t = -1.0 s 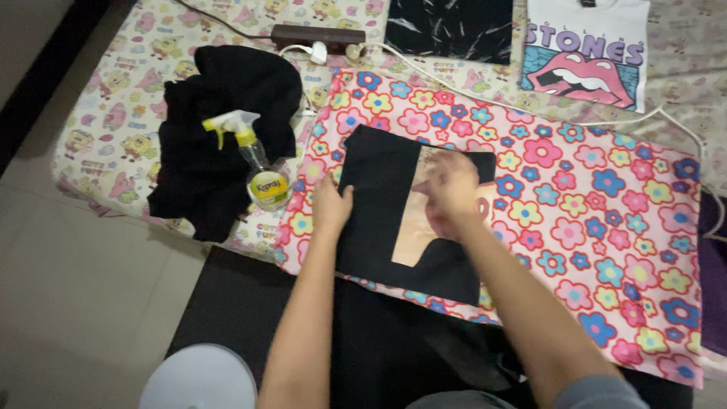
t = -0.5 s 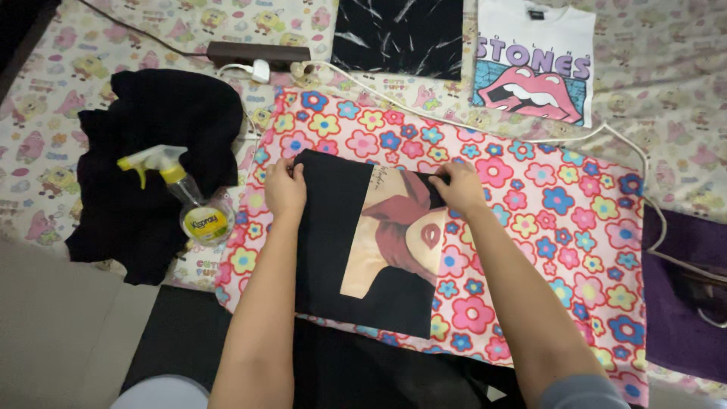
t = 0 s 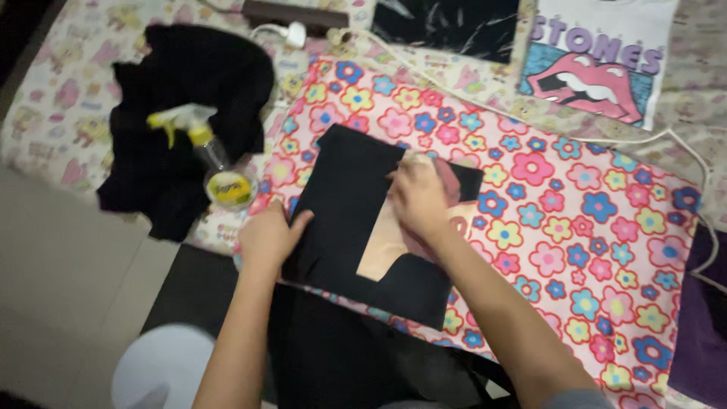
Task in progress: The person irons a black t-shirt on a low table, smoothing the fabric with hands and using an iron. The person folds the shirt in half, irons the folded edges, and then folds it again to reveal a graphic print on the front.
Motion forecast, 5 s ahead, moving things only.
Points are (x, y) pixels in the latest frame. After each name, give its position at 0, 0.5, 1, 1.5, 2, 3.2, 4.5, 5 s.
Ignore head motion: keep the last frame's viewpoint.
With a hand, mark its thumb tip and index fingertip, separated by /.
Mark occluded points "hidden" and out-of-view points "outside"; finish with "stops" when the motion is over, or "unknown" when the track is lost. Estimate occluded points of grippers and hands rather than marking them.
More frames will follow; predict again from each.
black t-shirt with face print: (381, 224) (373, 237) (363, 218) (410, 222) (557, 100) (476, 222) (478, 238) (478, 238)
clothes iron with white cord: outside outside outside outside outside outside outside (726, 314)
left hand: (309, 215)/(278, 213) (266, 259)/(253, 235) (458, 181)/(461, 166) (439, 128)/(441, 117) (416, 115)/(419, 91) (381, 263)/(369, 269) (480, 290)/(454, 237) (469, 280)/(447, 232)
right hand: (392, 190)/(392, 174) (326, 281)/(312, 259) (442, 275)/(441, 269) (472, 278)/(480, 267) (675, 204)/(677, 199) (532, 301)/(539, 298) outside outside

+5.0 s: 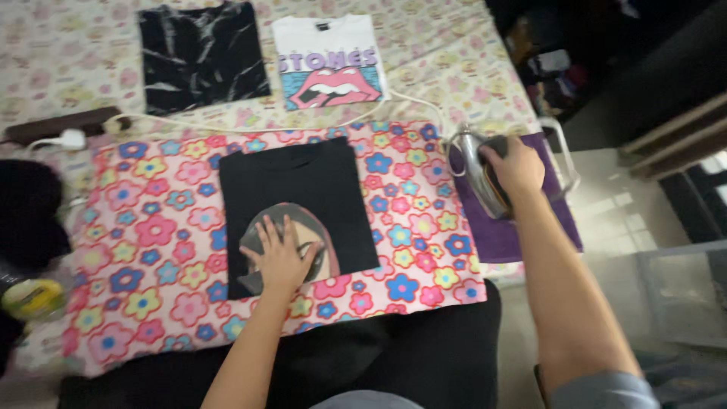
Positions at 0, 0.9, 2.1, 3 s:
clothes iron with white cord: (486, 176) (323, 169) (344, 185) (360, 153)
left hand: (318, 245)/(284, 217) (300, 239)/(262, 218) (339, 241)/(320, 203) (360, 265)/(364, 228)
right hand: (483, 152)/(506, 152) (302, 173)/(318, 158) (326, 188)/(339, 172) (336, 144)/(353, 133)

